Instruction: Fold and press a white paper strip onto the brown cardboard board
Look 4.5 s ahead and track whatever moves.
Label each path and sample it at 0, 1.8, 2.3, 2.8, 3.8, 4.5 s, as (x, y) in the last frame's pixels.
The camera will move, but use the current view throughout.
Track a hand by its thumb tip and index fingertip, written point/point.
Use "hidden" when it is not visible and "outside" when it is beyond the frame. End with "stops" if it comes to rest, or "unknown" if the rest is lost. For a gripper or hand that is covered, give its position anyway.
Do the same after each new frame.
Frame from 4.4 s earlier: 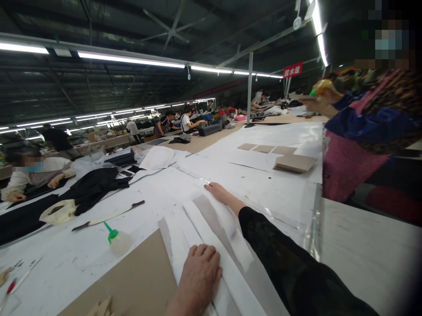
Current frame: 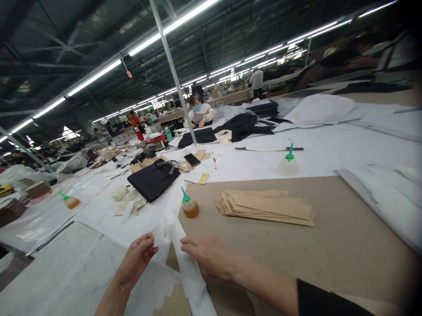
bundle of white paper strips: (189, 268) (209, 246) stops
right hand: (198, 260)/(183, 258) outside outside outside outside outside/(384, 313)

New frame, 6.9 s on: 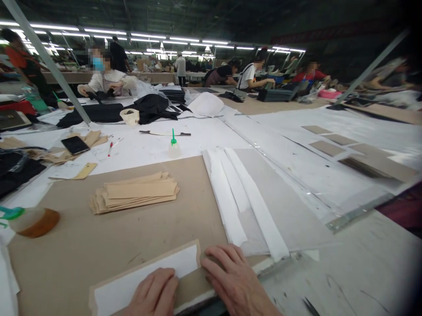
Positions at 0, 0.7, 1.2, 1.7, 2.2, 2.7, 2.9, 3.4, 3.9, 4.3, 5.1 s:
left hand: (169, 288)/(178, 276) (183, 280)/(192, 265) (182, 280)/(192, 264) (182, 278)/(192, 263) (181, 280)/(191, 264) (184, 283)/(191, 265) (184, 280)/(192, 264) (180, 274)/(182, 254) (181, 263)/(190, 253) stops
right hand: (213, 273)/(201, 266) (216, 268)/(199, 260) (216, 270)/(197, 259) (209, 271)/(193, 257) (211, 275)/(192, 255) (211, 275)/(197, 278) (210, 270)/(195, 269) (198, 274)/(194, 263) (218, 255)/(200, 248) (211, 251)/(194, 244) (208, 247)/(196, 243)

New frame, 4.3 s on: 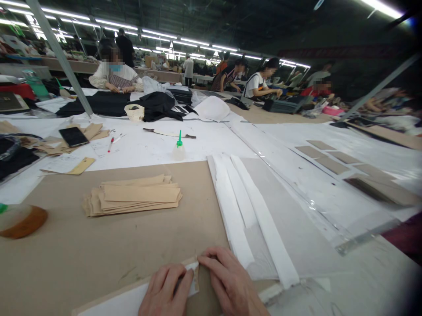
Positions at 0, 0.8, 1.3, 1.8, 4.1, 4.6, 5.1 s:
white paper strip: (138, 297) (137, 299) (137, 300) (137, 301) hidden hidden (160, 291)
tan strip: (137, 290) (136, 292) (136, 293) (136, 293) hidden hidden (161, 281)
right hand: (216, 272)/(197, 262) (212, 266)/(199, 262) (216, 284)/(197, 274) (215, 280)/(197, 271) unknown

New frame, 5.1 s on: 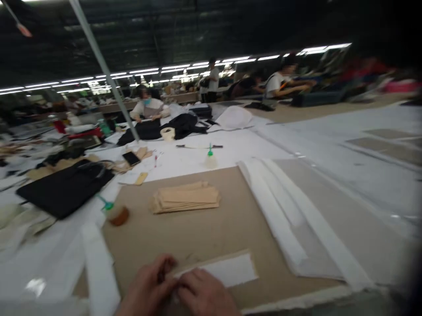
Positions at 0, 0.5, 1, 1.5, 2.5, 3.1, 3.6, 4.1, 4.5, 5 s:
left hand: (179, 272)/(171, 268) (159, 287)/(168, 262) (169, 302)/(167, 308) (165, 310)/(172, 293) outside/(175, 306) (159, 306)/(171, 286) (162, 287)/(164, 279) (166, 287)/(169, 277) (162, 288)/(164, 276) (164, 292)/(170, 281)
right hand: (181, 304)/(179, 299) (191, 297)/(175, 299) (195, 304)/(176, 307) (193, 303)/(175, 308) (193, 307)/(172, 294) (186, 315)/(170, 299) (178, 300)/(172, 282) (180, 299)/(173, 281) (186, 305)/(172, 281) (190, 306)/(172, 282)

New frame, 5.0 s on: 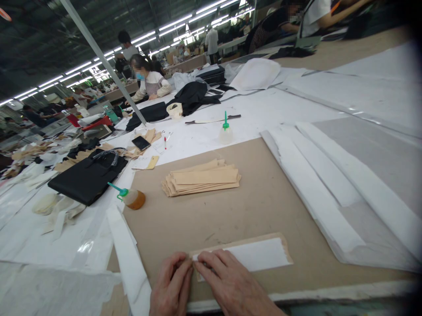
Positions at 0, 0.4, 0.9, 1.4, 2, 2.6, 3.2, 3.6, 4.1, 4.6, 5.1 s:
white paper strip: (241, 257) (240, 258) (241, 259) (244, 270) (232, 282) (231, 282) (232, 278) (228, 280) (221, 281) (229, 282) (239, 281)
tan strip: (239, 248) (239, 249) (239, 250) (244, 263) (232, 274) (231, 273) (231, 270) (228, 272) (218, 269) (226, 269) (236, 268)
left hand: (187, 273)/(192, 262) (187, 272)/(192, 263) (187, 276)/(196, 262) (185, 275)/(179, 249) (184, 284)/(188, 260) (175, 278)/(181, 274) (176, 276)/(182, 280) (183, 281)/(186, 286) (199, 285)/(205, 266) (190, 287)/(206, 265) (207, 283)/(222, 264)
right hand: (215, 287)/(194, 264) (214, 287)/(194, 264) (215, 286)/(193, 265) (206, 277)/(198, 251) (200, 273)/(197, 269) (203, 272)/(196, 269) (203, 275)/(196, 272) (209, 285)/(197, 279) (233, 283)/(222, 276) (265, 283)/(255, 275) (272, 281)/(265, 273)

